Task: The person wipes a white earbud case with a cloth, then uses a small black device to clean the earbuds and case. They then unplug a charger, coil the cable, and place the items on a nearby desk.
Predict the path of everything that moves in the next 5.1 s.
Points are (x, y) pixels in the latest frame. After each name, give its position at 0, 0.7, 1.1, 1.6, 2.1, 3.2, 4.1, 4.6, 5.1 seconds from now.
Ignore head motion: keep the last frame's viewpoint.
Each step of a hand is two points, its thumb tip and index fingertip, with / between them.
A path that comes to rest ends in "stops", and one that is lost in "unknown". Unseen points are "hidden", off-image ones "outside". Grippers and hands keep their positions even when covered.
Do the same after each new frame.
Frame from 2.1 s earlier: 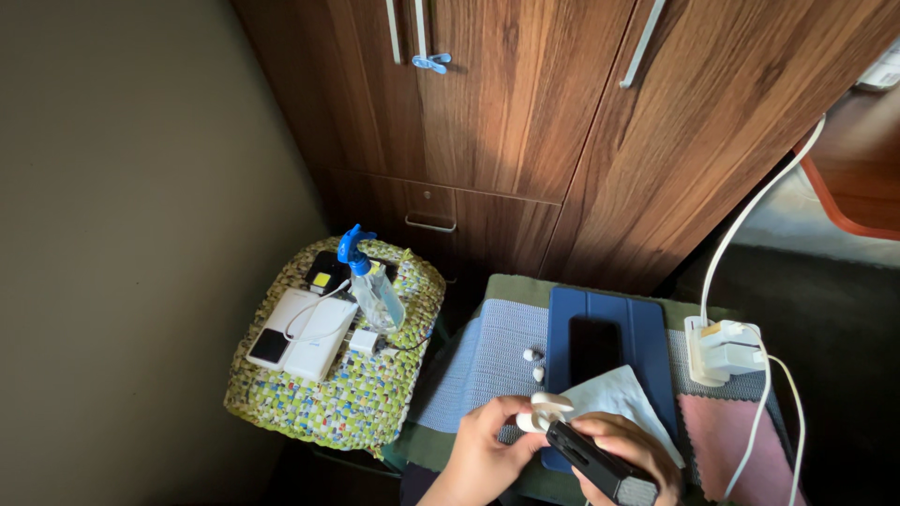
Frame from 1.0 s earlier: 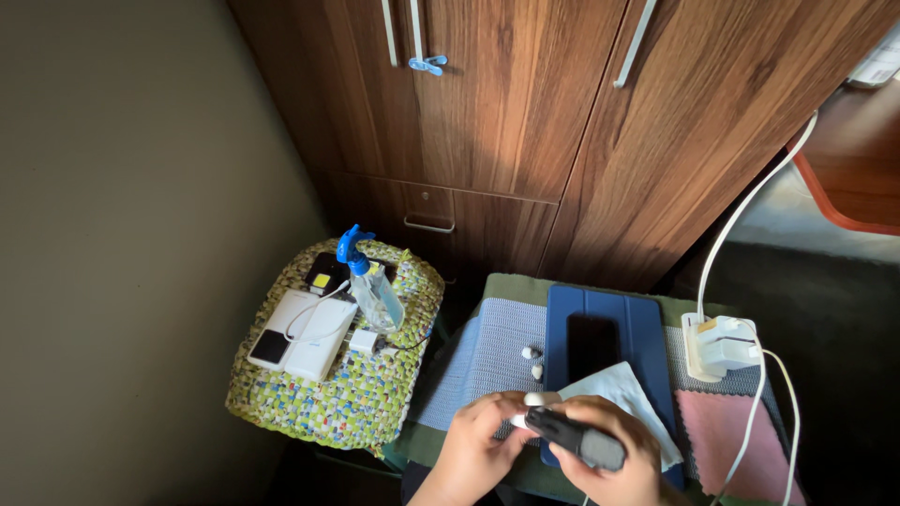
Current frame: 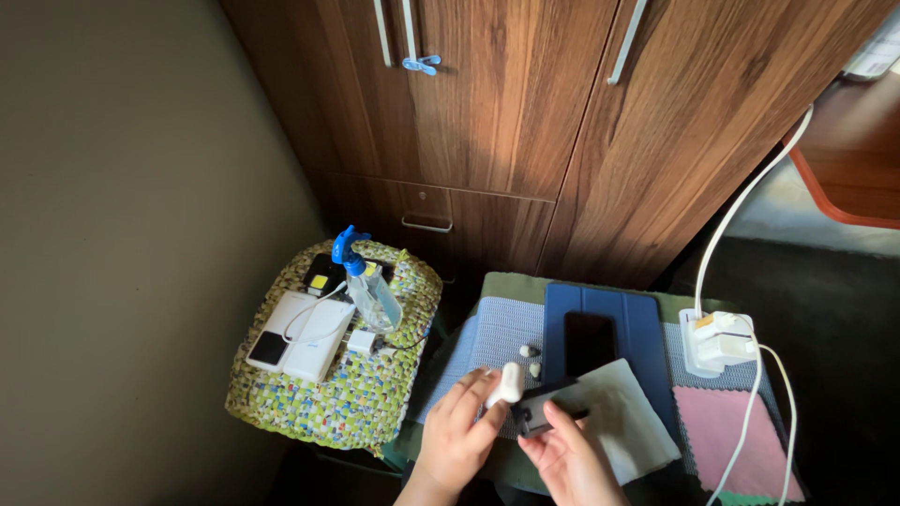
white earbud case: (506, 387) (492, 410) (514, 413) (517, 412) (518, 410) (514, 402) (506, 396) (515, 403) (518, 405)
small black cleaning device with white tip: (551, 409) (597, 415) (565, 470) (569, 475) (570, 471) (583, 433) (566, 437) (588, 458) (591, 432)
left hand: (498, 414)/(499, 401) (495, 425)/(470, 413) (513, 434)/(500, 418) (505, 435)/(504, 422) (501, 435)/(505, 423) (511, 421)/(501, 414) (511, 415)/(493, 406) (510, 425)/(503, 416) (511, 427)/(506, 416)
right hand: (553, 410)/(543, 404) (601, 425)/(594, 394) (559, 477)/(571, 452) (562, 490)/(562, 465) (571, 487)/(561, 457) (560, 444)/(572, 412) (557, 443)/(548, 416) (554, 463)/(578, 431) (566, 445)/(579, 409)

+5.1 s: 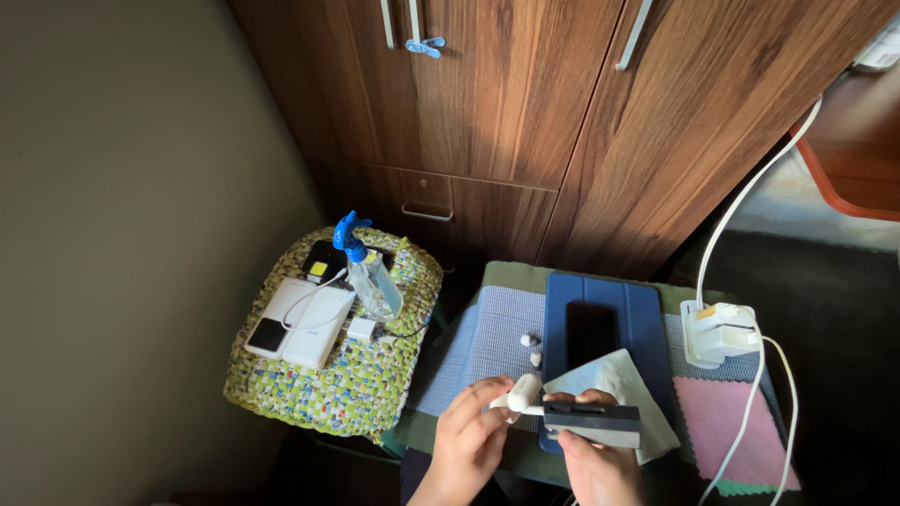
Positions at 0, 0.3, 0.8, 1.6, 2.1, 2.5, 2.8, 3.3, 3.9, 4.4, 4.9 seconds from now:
white earbud case: (519, 396) (515, 394) (513, 397) (512, 396) (516, 396) (511, 395) (511, 396) (498, 408) (512, 421) (515, 418) (520, 420)
small black cleaning device with white tip: (591, 423) (579, 422) (553, 467) (553, 467) (541, 473) (550, 472) (546, 473) (616, 458) (589, 450) (589, 457) (594, 451)
left hand: (511, 417)/(507, 407) (509, 414)/(498, 408) (521, 421)/(489, 405) (520, 422)/(491, 407) (524, 421)/(493, 408) (517, 419)/(487, 406) (517, 418)/(488, 408) (499, 423)/(475, 406) (510, 434)/(489, 420) (516, 433)/(493, 418) (519, 432)/(499, 420)
right hand: (565, 435)/(579, 400) (567, 437)/(569, 400) (533, 461)/(561, 448) (529, 462)/(553, 446) (525, 471)/(548, 455) (556, 485)/(553, 456) (547, 478)/(545, 459) (572, 463)/(596, 419) (555, 455)/(573, 422) (550, 457)/(569, 425) (554, 450)/(574, 418)

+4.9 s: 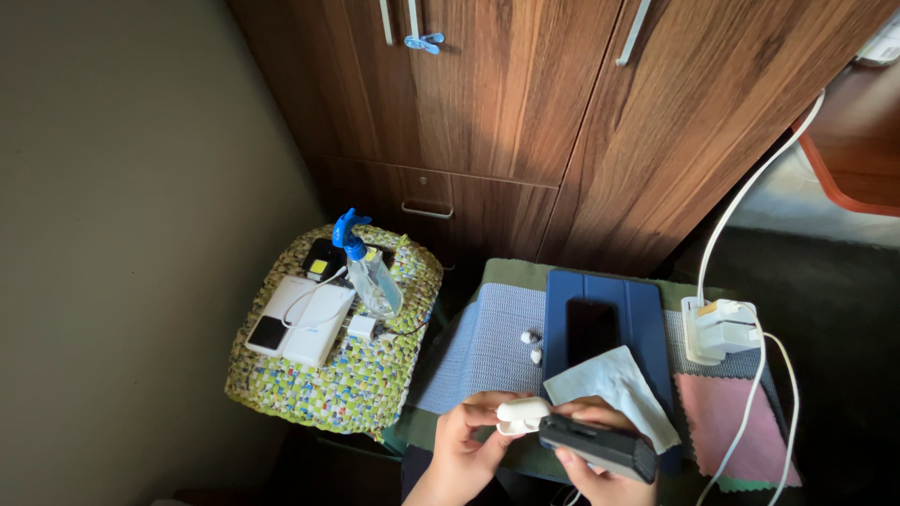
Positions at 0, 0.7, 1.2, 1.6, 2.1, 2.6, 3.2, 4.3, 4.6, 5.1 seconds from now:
white earbud case: (522, 416) (517, 403) (512, 394) (527, 398) (523, 395) (485, 377) (473, 373) (480, 382) (509, 392) (520, 412)
small black cleaning device with white tip: (596, 447) (586, 438) (645, 422) (610, 401) (613, 399) (614, 362) (504, 298) (511, 295) stops
white earbud: (529, 336) (529, 336) (529, 336) (529, 336) (529, 336) (529, 336) (529, 336) (514, 351) (521, 375) (514, 397)
left hand: (520, 428)/(500, 416) (512, 414)/(495, 406) (512, 415)/(491, 396) (525, 420)/(513, 400) (517, 416)/(511, 400) (485, 395)/(466, 373) (475, 385)/(458, 370) (480, 397)/(463, 379) (508, 409)/(492, 385) (515, 415)/(507, 391)
right hand: (556, 446)/(576, 414) (554, 439)/(568, 409) (610, 424)/(633, 395) (590, 408)/(596, 382) (590, 406)/(595, 384) (609, 370)/(597, 360) (518, 294)/(498, 283) (521, 348)/(508, 344) (528, 382)/(522, 371) (525, 404)/(508, 385)

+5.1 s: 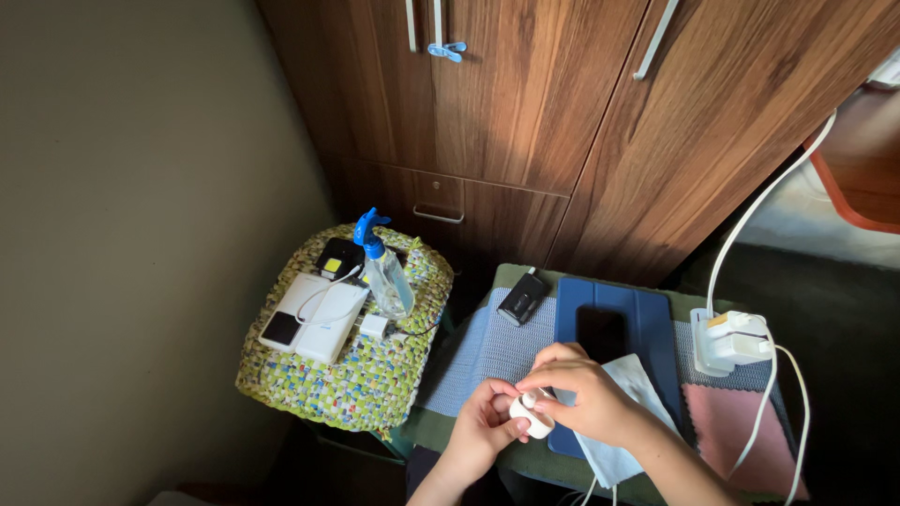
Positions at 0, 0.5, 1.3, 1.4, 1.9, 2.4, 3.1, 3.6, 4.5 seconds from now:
white earbud case: (532, 416) (511, 390) (517, 387) (523, 389) (537, 391) (537, 393) (538, 381) (525, 379) hidden
white earbud: (529, 399) (520, 394) (536, 391) (537, 390) (547, 388) hidden hidden hidden hidden
white earbud: (547, 360) (547, 360) (520, 382) (522, 384) (532, 383) hidden hidden hidden hidden
small white charger with black cable: (373, 326) (373, 326) (373, 326) (373, 326) (373, 326) (373, 326) (373, 326) (373, 326) (444, 358)
left hand: (527, 419)/(519, 395) (511, 405)/(495, 377) (519, 403)/(499, 386) (523, 403)/(503, 386) (530, 400)/(512, 385) (539, 405)/(511, 365) (537, 395)/(531, 370) (455, 376)/(445, 346) (444, 376)/(428, 328)
right hand: (538, 408)/(522, 387) (549, 358)/(539, 346) (536, 387)/(535, 378) (540, 391)/(536, 383) (564, 366)/(545, 371) (555, 393)/(550, 381) (541, 387)/(539, 373) (510, 381)/(507, 358) (449, 363)/(440, 339)

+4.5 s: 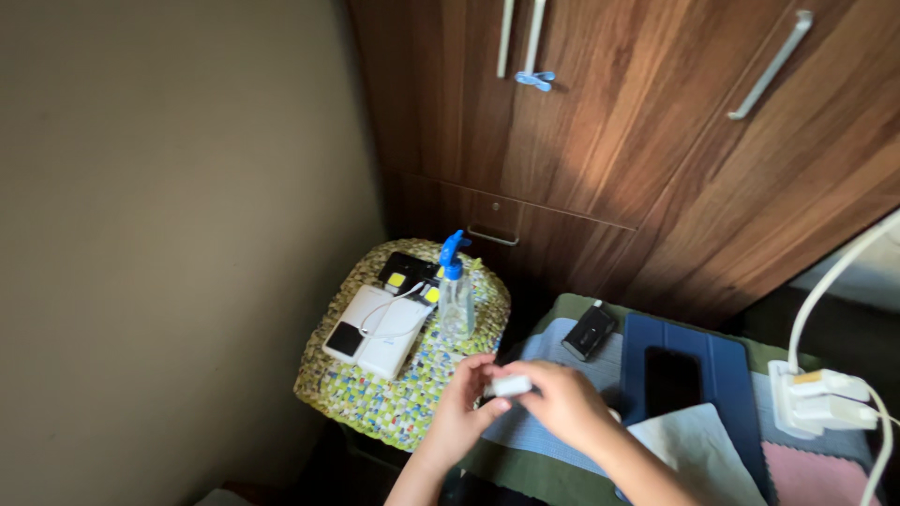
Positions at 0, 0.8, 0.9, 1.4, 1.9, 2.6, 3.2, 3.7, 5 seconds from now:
small white charger with black cable: (510, 385) (707, 434) (703, 436) (529, 371) (442, 360) (436, 351) stops
white charger with plug adapter and white cable: (830, 384) (830, 384) (830, 384) (830, 384) (830, 384) (830, 384) (830, 384) (813, 376) (781, 360)
square white charger with white cable: (837, 413) (837, 413) (837, 413) (837, 413) (837, 413) (837, 413) (837, 413) (826, 405) (813, 403)
left hand: (515, 405)/(498, 353) (585, 459)/(570, 455) (584, 464)/(572, 457) (432, 382)/(425, 374) (409, 366)/(405, 336) (467, 373)/(473, 356) (771, 399)/(777, 382) (825, 391)/(824, 371) (783, 375)/(779, 350)
right hand: (515, 391)/(507, 365) (688, 437)/(680, 427) (681, 440)/(676, 427) (529, 378)/(526, 351) (448, 366)/(454, 357) (525, 394)/(522, 384) (861, 422)/(865, 399) (827, 420)/(839, 397) (814, 422)/(821, 394)

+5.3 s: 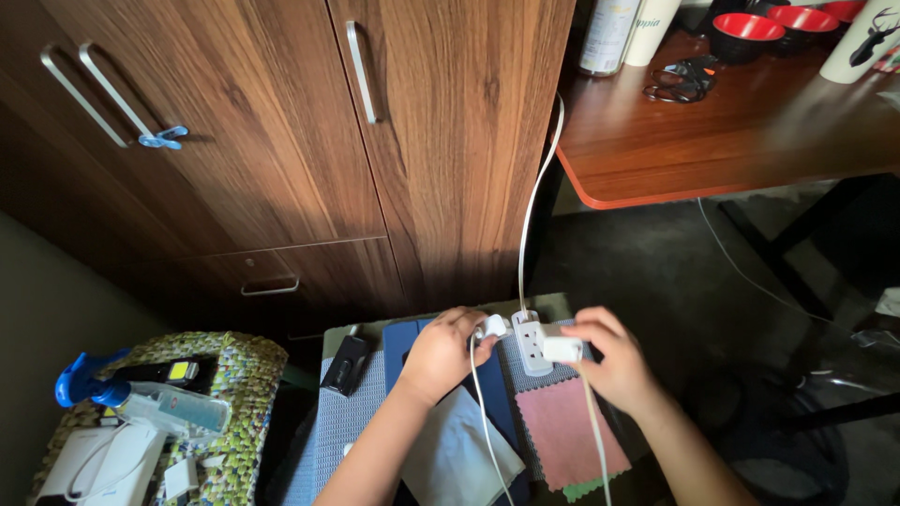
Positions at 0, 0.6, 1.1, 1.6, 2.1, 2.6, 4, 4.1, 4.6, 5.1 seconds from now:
white charger with plug adapter and white cable: (491, 327) (475, 391) (501, 440) (407, 472) (357, 476) (384, 477) (375, 492) (374, 492) (386, 477) (398, 437)
square white charger with white cable: (562, 349) (565, 414) stops
light blue cloth: (460, 451) (460, 451) (460, 451) (451, 455) (454, 464) (485, 419) stops
black smartphone: (430, 379) (430, 379) (430, 379) (430, 379) (430, 379) (430, 379) (441, 408) (439, 409) (475, 407) (493, 397)
left hand: (492, 341)/(483, 317) (467, 421)/(459, 391) (457, 490)/(460, 452) (408, 503)/(418, 475) (347, 500)/(372, 488) (366, 498)/(401, 487) outside/(391, 498) outside/(393, 499) (370, 500)/(396, 487) (380, 453)/(410, 440)
right hand: (565, 360)/(568, 333) (574, 438)/(566, 401) (527, 437)/(500, 435) (464, 457)/(472, 430) (488, 445)/(482, 414) (457, 491)/(473, 494) (421, 470)/(451, 414) (417, 471)/(444, 411) (473, 448)/(480, 397) (517, 428)/(502, 394)

